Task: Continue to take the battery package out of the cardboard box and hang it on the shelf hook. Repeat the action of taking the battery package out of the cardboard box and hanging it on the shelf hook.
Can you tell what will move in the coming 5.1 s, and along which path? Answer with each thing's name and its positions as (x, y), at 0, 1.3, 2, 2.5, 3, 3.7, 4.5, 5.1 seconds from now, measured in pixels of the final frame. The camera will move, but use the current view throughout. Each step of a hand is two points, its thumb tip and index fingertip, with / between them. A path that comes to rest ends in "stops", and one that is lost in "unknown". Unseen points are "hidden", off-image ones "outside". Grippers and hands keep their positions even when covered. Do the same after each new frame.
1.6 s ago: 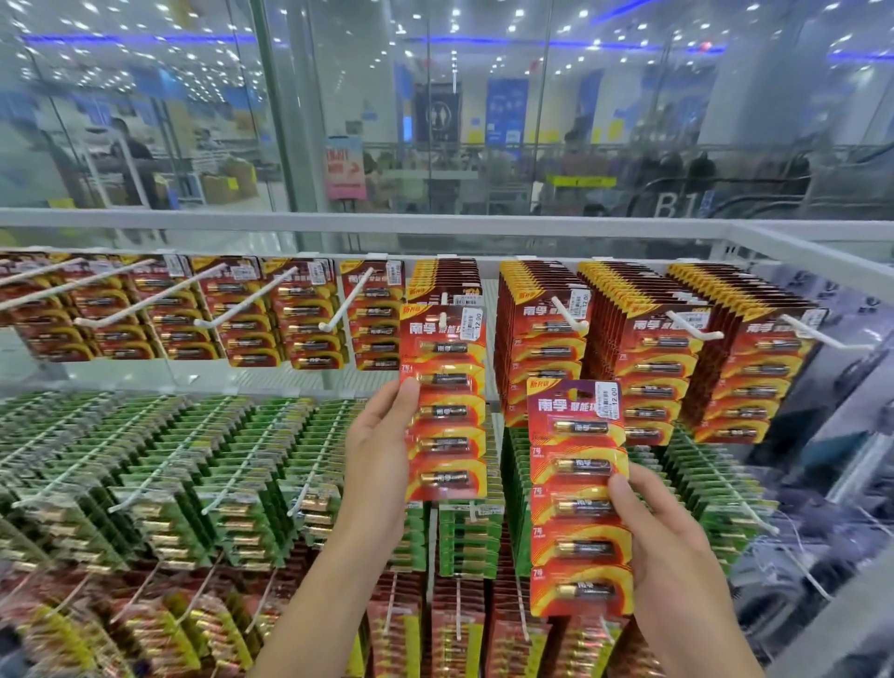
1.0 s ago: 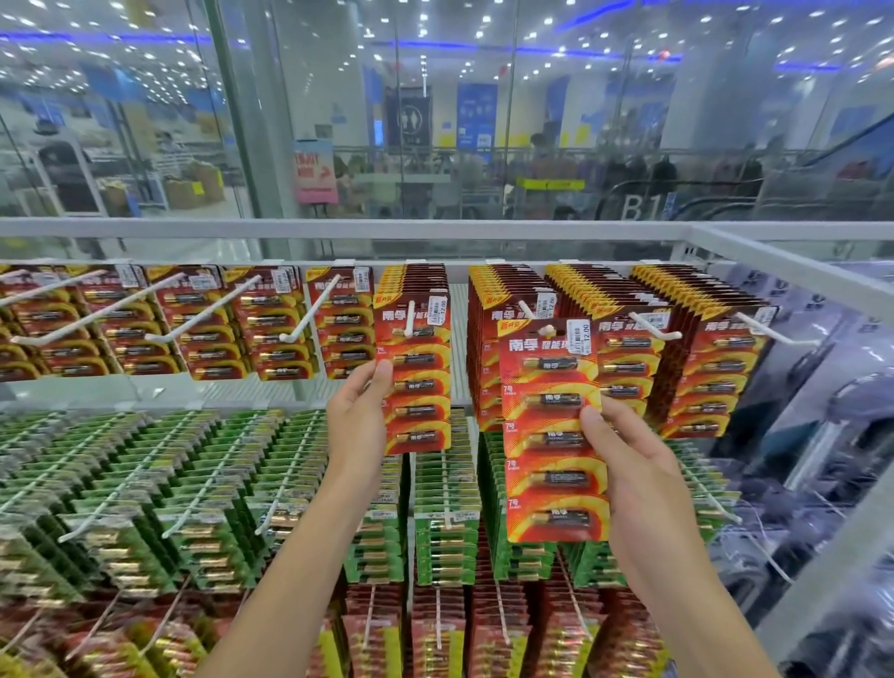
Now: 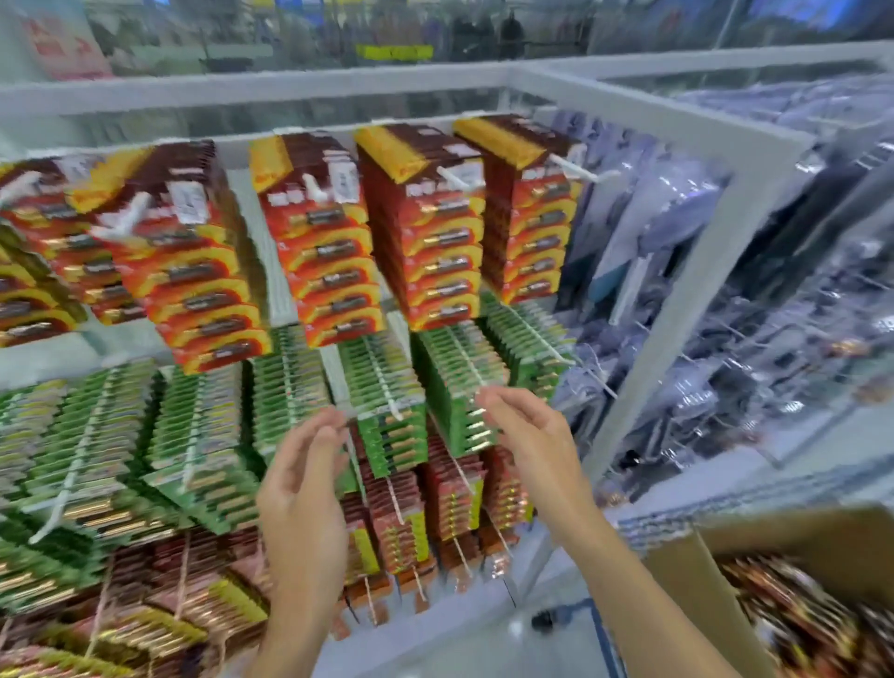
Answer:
red and yellow battery pack: hidden hidden (758, 596) (820, 608) (742, 581) (702, 548) (427, 488) (280, 432)
red and yellow battery pack: hidden hidden hidden hidden (772, 576) outside (555, 427) (424, 392)
left hand: (340, 432)/(357, 416) (810, 601)/(822, 606) (768, 561)/(759, 566) outside/(855, 592) (869, 612)/(785, 539) (794, 537)/(768, 501) (410, 484)/(393, 429) (169, 428)/(157, 374)
right hand: (496, 400)/(486, 396) outside outside outside/(886, 628) (792, 571)/(801, 587) outside (578, 401)/(550, 400) (451, 365)/(430, 352)

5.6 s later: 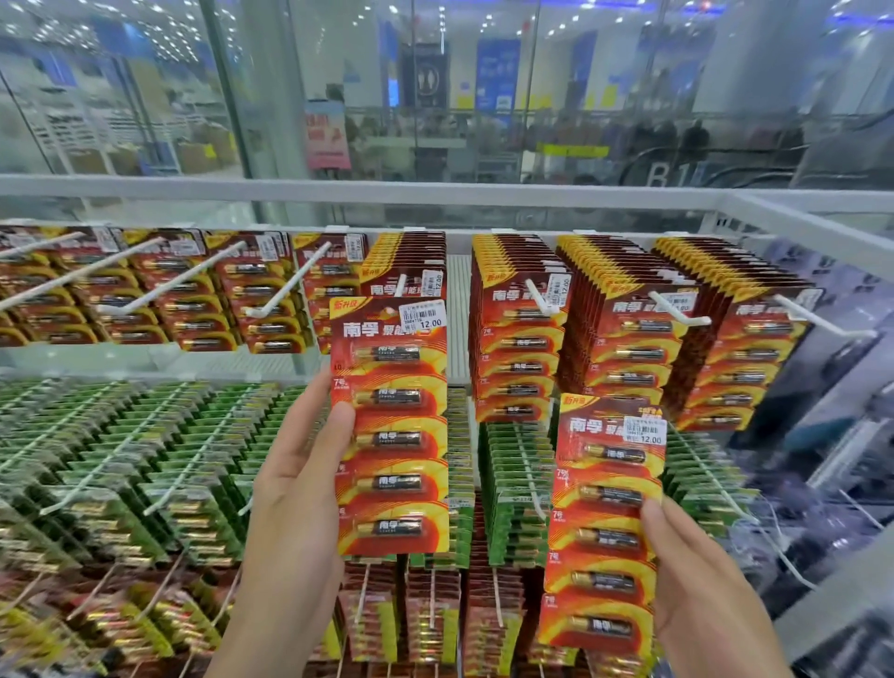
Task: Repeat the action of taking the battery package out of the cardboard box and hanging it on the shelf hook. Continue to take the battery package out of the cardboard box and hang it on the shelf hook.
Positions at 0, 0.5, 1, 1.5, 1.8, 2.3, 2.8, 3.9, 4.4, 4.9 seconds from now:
red and yellow battery pack: (391, 426) (401, 381) (401, 359) (406, 353) stops
red and yellow battery pack: (603, 526) (657, 487) (709, 428) (647, 395) (627, 370) stops
left hand: (345, 406)/(338, 357) (367, 362)/(363, 332) (371, 350)/(376, 342) (371, 364)/(369, 345) (364, 414)/(373, 400) (575, 598)/(591, 590) outside outside outside outside
right hand: (640, 499)/(608, 476) (706, 467)/(665, 442) (770, 404)/(714, 389) (689, 366)/(655, 365) (679, 385)/(644, 393) (796, 633)/(765, 633) outside outside outside outside

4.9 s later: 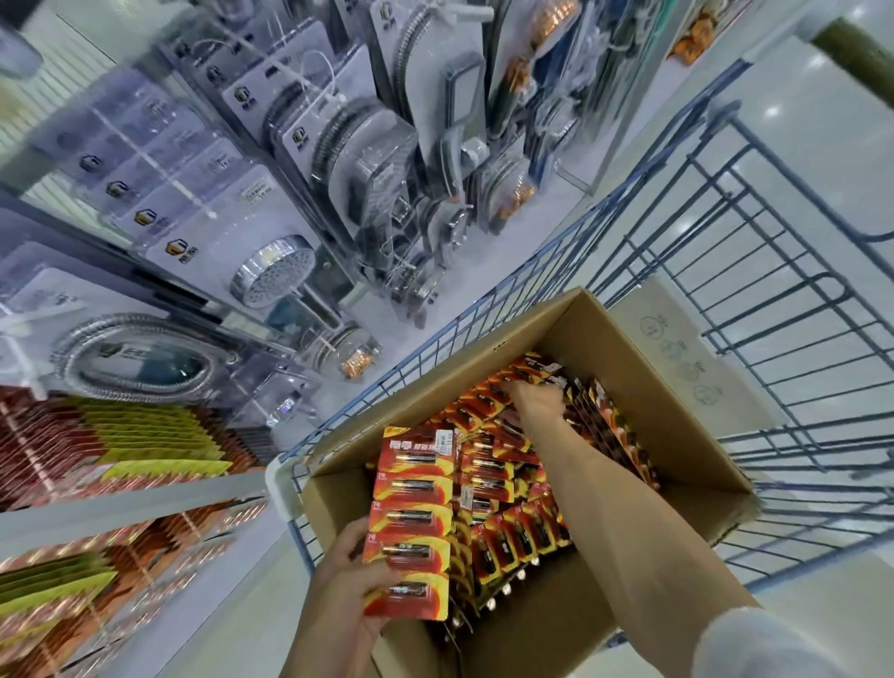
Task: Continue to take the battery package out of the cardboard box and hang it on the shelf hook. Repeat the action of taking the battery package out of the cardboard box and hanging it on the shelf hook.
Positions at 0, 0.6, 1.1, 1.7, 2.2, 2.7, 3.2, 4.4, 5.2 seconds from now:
red and yellow battery pack: (411, 523) (346, 513) outside outside hidden hidden hidden hidden hidden
red and yellow battery pack: (506, 389) (516, 459) outside hidden hidden hidden hidden hidden hidden
left hand: (411, 594)/(400, 521) (364, 641)/(340, 517) outside unknown
right hand: (501, 383)/(524, 390) (513, 485)/(522, 438) unknown

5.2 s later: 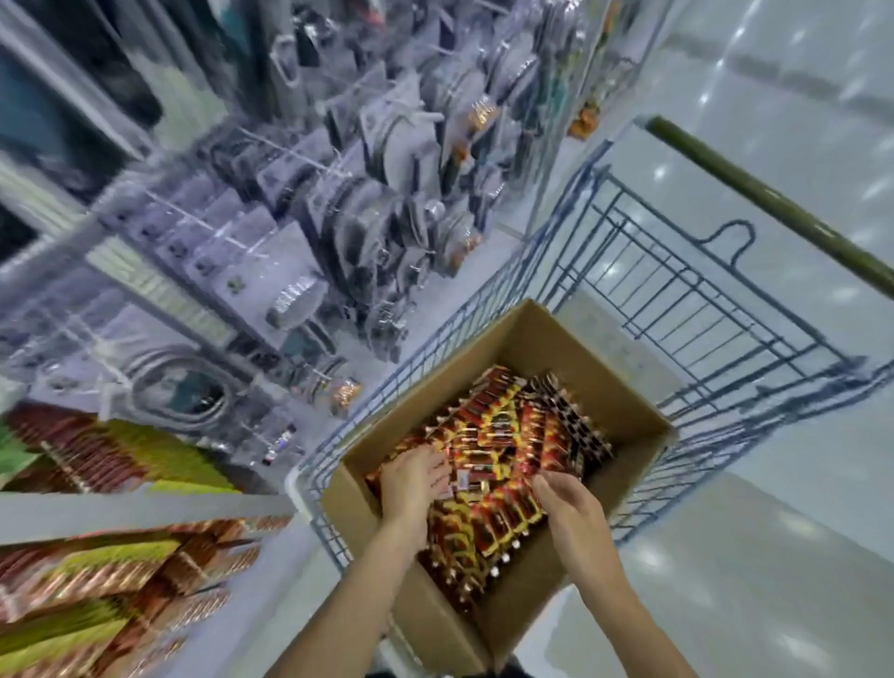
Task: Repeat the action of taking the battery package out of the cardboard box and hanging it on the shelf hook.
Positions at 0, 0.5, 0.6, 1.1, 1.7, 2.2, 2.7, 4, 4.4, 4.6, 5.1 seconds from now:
red and yellow battery pack: hidden (473, 405) (475, 408) (453, 423) (410, 437) (403, 434) (344, 464) hidden hidden hidden hidden
red and yellow battery pack: hidden hidden hidden hidden (485, 388) (494, 405) (493, 430) hidden hidden hidden hidden
left hand: (430, 449)/(435, 451) (433, 418)/(439, 429) (432, 421)/(439, 429) (469, 474)/(448, 461) (443, 508)/(405, 473) (452, 524)/(408, 466) (385, 618)/(361, 505) unknown
right hand: (535, 472)/(534, 471) (554, 469)/(549, 467) (555, 472)/(550, 470) (532, 429)/(531, 430) (480, 386)/(493, 403) (511, 423)/(510, 419) (514, 452)/(511, 422) unknown

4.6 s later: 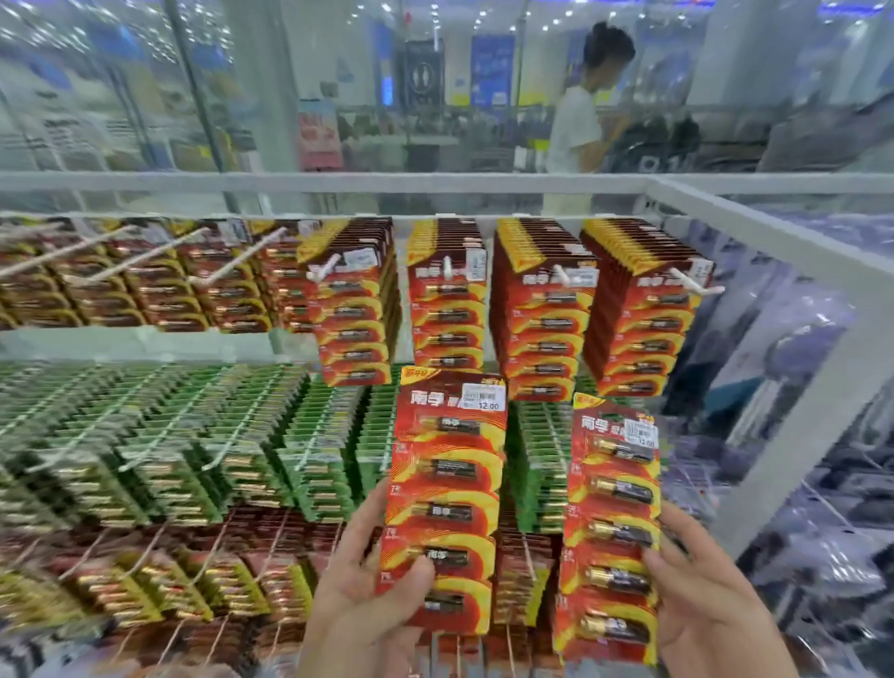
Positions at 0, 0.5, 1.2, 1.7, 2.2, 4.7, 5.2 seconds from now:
red and yellow battery pack: (443, 499) (328, 456) (327, 372) (343, 336) (350, 326) stops
red and yellow battery pack: (610, 530) (519, 503) (497, 500) (490, 513) (516, 530) hidden (291, 280)
left hand: (462, 620)/(421, 488) (300, 458)/(322, 436) (291, 376)/(311, 362) (322, 339)/(334, 339) (316, 372)/(328, 380) unknown
right hand: (642, 603)/(612, 501) (537, 543)/(523, 469) (528, 552)/(510, 468) (512, 539)/(490, 479) (553, 572)/(522, 495) unknown

